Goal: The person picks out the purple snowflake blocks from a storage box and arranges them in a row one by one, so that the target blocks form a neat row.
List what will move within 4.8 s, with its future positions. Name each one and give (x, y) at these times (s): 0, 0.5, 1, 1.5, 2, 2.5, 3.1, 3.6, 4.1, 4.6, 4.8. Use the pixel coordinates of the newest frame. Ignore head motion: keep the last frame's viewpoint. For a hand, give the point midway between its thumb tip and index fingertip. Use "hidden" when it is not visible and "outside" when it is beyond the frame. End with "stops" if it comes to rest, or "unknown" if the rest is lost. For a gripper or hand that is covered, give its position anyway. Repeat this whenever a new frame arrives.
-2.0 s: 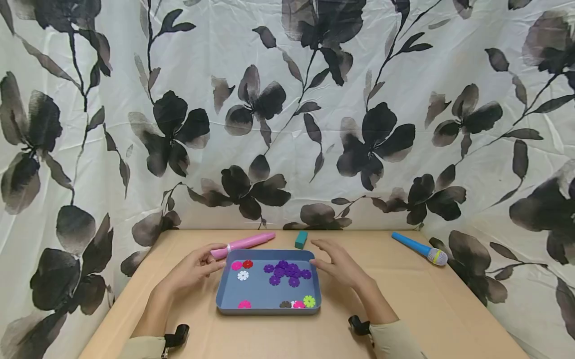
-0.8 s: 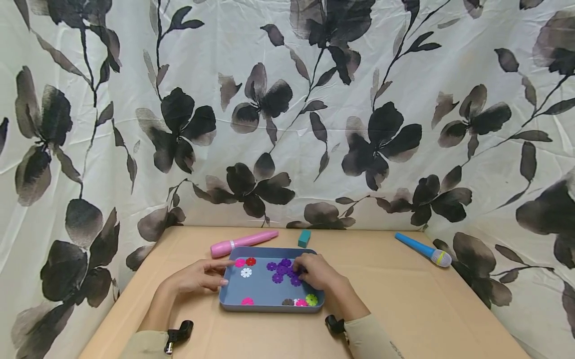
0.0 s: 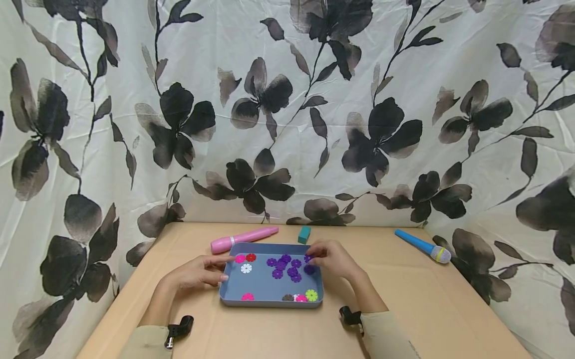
purple snowflake block: (307, 258) (324, 255) (328, 270) (327, 274) stops
right hand: (306, 260) (324, 256) (327, 271) (327, 278) (313, 255) (291, 262) (294, 272) (296, 276) (298, 281) (298, 276) (303, 266)

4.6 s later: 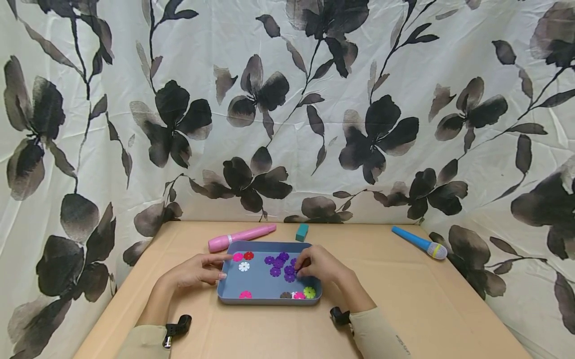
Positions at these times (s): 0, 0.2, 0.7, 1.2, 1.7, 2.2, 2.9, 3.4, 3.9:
purple snowflake block: (301, 266) (306, 263) (323, 256) (336, 262) (336, 270) stops
right hand: (296, 274) (301, 264) (322, 258) (336, 264) (336, 273) (326, 256) (289, 261) (285, 271) (284, 273)

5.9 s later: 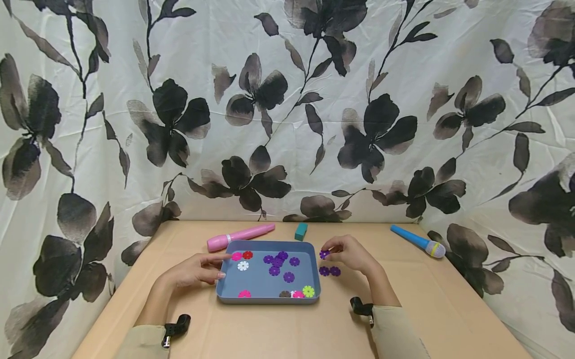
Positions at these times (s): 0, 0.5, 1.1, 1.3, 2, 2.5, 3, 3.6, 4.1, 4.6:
purple snowflake block: (323, 254) (342, 262) (346, 270) stops
purple snowflake block: (288, 277) (288, 277) (288, 277) (288, 277) (288, 277) (288, 277) (289, 275) (294, 274) (312, 256) (343, 243)
right hand: (323, 256) (343, 264) (345, 272) (343, 268) (302, 259) (291, 273) (283, 279) (289, 277) (309, 258) (342, 245)

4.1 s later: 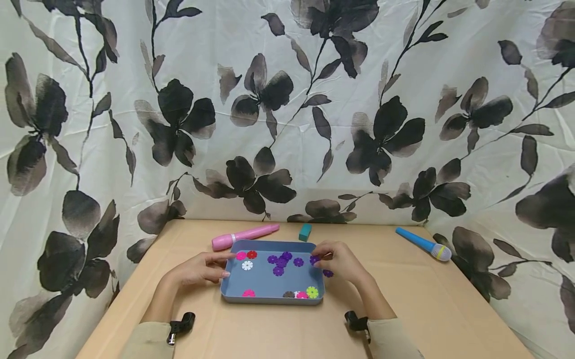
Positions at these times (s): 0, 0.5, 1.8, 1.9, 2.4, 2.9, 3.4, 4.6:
purple snowflake block: (314, 260) (347, 249) (362, 272) stops
right hand: (311, 262) (346, 250) (359, 275) (360, 274) (353, 244) (333, 244) (307, 254) (294, 272)

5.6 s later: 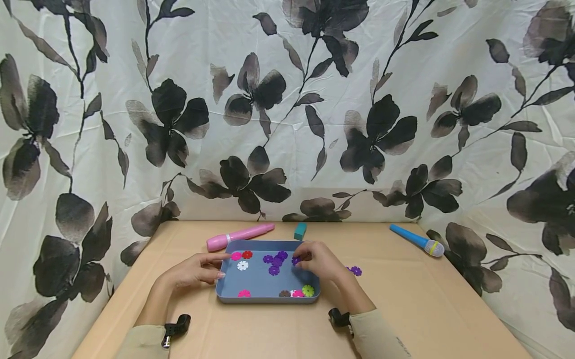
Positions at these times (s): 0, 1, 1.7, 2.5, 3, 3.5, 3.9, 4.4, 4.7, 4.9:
purple snowflake block: (296, 261) (336, 248) (360, 257) (367, 268) stops
right hand: (293, 264) (335, 250) (362, 260) (368, 271) (365, 263) (332, 250) (316, 250) (290, 258) (280, 263) (273, 267)

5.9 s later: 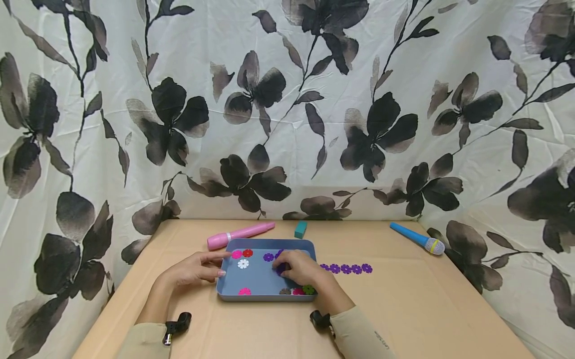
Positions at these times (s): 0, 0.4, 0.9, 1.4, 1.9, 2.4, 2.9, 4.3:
purple snowflake block: hidden (281, 263) (282, 263) (283, 263) (291, 262) (310, 253) (332, 248) (378, 266)
right hand: (275, 274) (277, 268) (279, 268) (280, 268) (288, 264) (307, 256) (331, 250) (378, 269)

